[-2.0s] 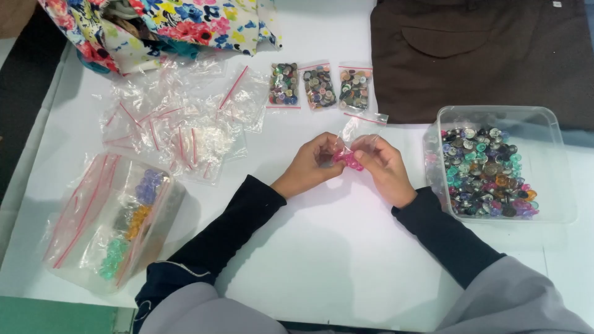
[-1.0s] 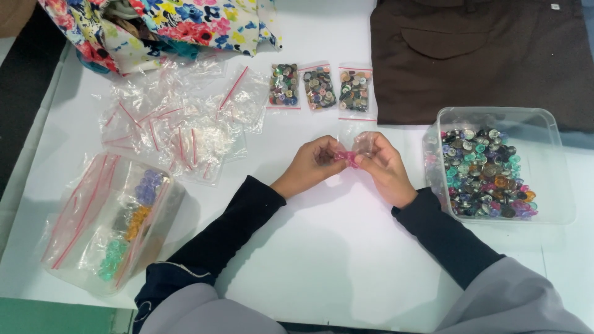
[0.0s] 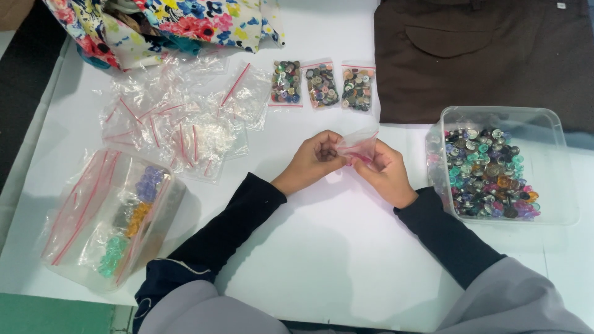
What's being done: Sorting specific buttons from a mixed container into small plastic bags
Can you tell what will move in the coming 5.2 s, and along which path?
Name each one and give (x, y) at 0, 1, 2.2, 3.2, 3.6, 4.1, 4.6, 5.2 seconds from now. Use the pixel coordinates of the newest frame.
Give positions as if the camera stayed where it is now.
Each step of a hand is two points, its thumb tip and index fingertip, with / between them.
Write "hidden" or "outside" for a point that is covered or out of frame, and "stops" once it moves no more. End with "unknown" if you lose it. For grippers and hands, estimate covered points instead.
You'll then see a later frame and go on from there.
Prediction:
small zip bag of pink buttons: (355, 151) (356, 147) (351, 144) (347, 147) (336, 172) (335, 175) (338, 177) (319, 189)
left hand: (350, 160)/(347, 149) (352, 158)/(352, 144) (348, 149)/(346, 148) (348, 155)/(347, 143) (334, 186)/(335, 163) (325, 154)/(325, 159) (326, 159)/(328, 156) (300, 175)/(301, 174)
right hand: (351, 158)/(352, 150) (357, 152)/(357, 151) (364, 144)/(360, 142) (356, 147)/(353, 139) (349, 156)/(345, 156) (353, 150)/(350, 160) (347, 152)/(346, 160) (315, 163)/(312, 168)

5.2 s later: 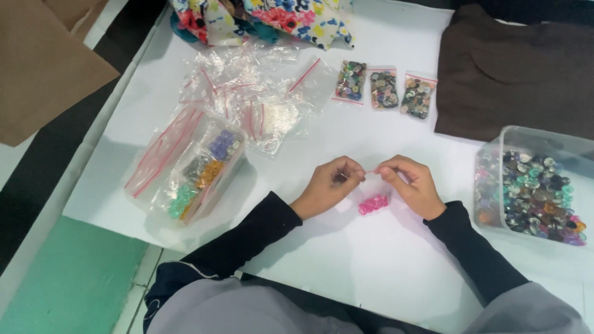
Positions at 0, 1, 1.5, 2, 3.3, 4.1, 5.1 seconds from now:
small zip bag of pink buttons: (372, 191) (201, 140) (214, 145) (219, 146) stops
left hand: (364, 174)/(364, 173) (140, 121)/(111, 93) (200, 158)/(186, 153) (208, 150)/(196, 141) (302, 179)/(296, 163) (420, 192)/(427, 175) (508, 224)/(528, 183)
right hand: (381, 166)/(374, 170) (184, 127)/(176, 100) (207, 133)/(199, 135) (218, 139)/(217, 139) (303, 158)/(289, 152) (433, 195)/(439, 172) (533, 218)/(548, 172)

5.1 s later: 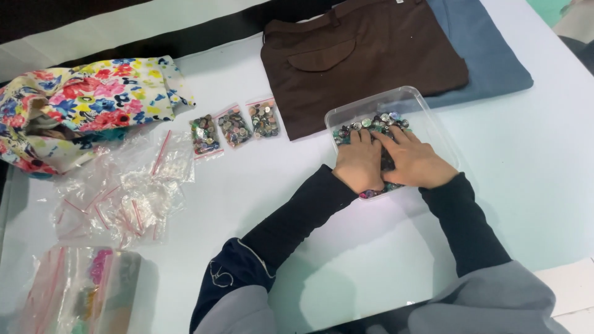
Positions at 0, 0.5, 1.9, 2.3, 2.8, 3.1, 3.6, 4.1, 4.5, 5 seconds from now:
left hand: (378, 188)/(376, 146) (369, 186)/(380, 153) (377, 129)/(395, 109) (381, 129)/(400, 111) (382, 135)/(396, 101) (364, 147)/(366, 141) (361, 152)/(362, 155) (371, 137)/(368, 128) (371, 124)/(377, 115) (374, 127)/(379, 122)
right hand: (380, 178)/(374, 135) (373, 173)/(379, 155) (401, 135)/(405, 131) (396, 130)/(392, 127) (402, 127)/(393, 119) (382, 154)/(382, 137) (389, 156)/(386, 138) (382, 160)/(366, 151) (383, 165)/(363, 160) (385, 176)/(387, 170)

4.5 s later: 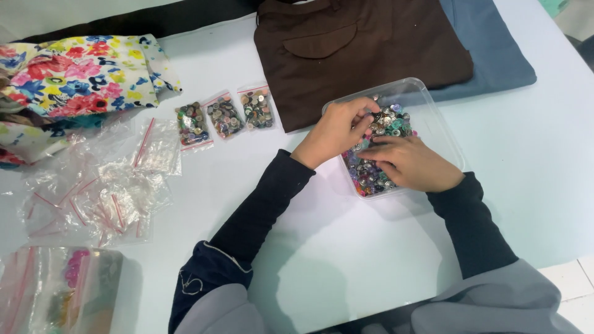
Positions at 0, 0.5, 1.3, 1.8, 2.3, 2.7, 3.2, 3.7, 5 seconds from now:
small purple button: (373, 115) (375, 120) (360, 118) (279, 164) (285, 166) (282, 164) stops
small purple button: hidden hidden (389, 125) (289, 224) (286, 159) (287, 160) (283, 163) stops
left hand: (369, 119)/(376, 110) (373, 123)/(378, 118) (357, 124)/(366, 108) (272, 169)/(270, 163) (275, 172)/(275, 164) (272, 171)/(272, 162) (277, 175)/(273, 155) (333, 135)/(332, 124) (351, 143)/(348, 141)
right hand: (380, 162)/(359, 156) (382, 174)/(383, 168) (383, 128)/(383, 120) (298, 229)/(287, 227) (289, 160)/(284, 156) (291, 164)/(285, 156) (287, 170)/(282, 151) (360, 132)/(343, 134) (361, 146)/(363, 140)

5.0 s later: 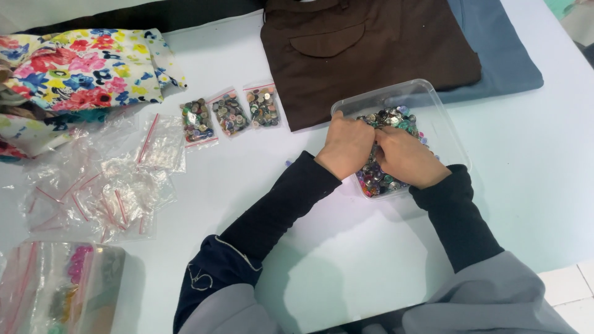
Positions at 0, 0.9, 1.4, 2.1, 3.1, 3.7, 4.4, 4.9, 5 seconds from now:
small purple button: hidden hidden (269, 158) (245, 176) hidden hidden hidden hidden (237, 174)
small purple button: hidden hidden (297, 202) (253, 175) (251, 173) (245, 173) (247, 174) (251, 172) (252, 172)
left hand: (360, 147)/(357, 145) (377, 124)/(376, 118) (266, 167)/(261, 155) (232, 187)/(234, 176) (245, 184)/(239, 170) (246, 179)/(246, 172) (245, 182)/(245, 172) (266, 167)/(264, 148) (294, 165)/(292, 145)
right hand: (372, 151)/(374, 144) (384, 122)/(380, 114) (294, 205)/(292, 199) (253, 178)/(255, 172) (270, 174)/(269, 165) (272, 173)/(267, 165) (270, 174)/(268, 165) (288, 206)/(273, 206) (308, 200)/(294, 199)

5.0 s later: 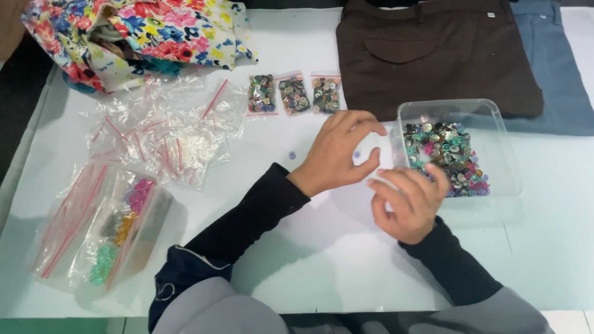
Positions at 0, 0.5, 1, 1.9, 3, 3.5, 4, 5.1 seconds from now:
small purple button: hidden hidden hidden (444, 154) (352, 185) (364, 161) (363, 160) hidden
left hand: (379, 151)/(383, 131) (421, 176)/(420, 160) (421, 156)/(419, 159) (419, 156)/(421, 154) (333, 167)/(335, 160) (336, 164)/(339, 160) (336, 166)/(338, 160) (418, 154)/(418, 157)
right hand: (380, 187)/(370, 183) (436, 176)/(438, 158) (448, 162)/(442, 163) (445, 159)/(445, 154) (355, 188)/(352, 184) (360, 163)/(365, 157) (360, 164)/(366, 157) (441, 170)/(440, 163)

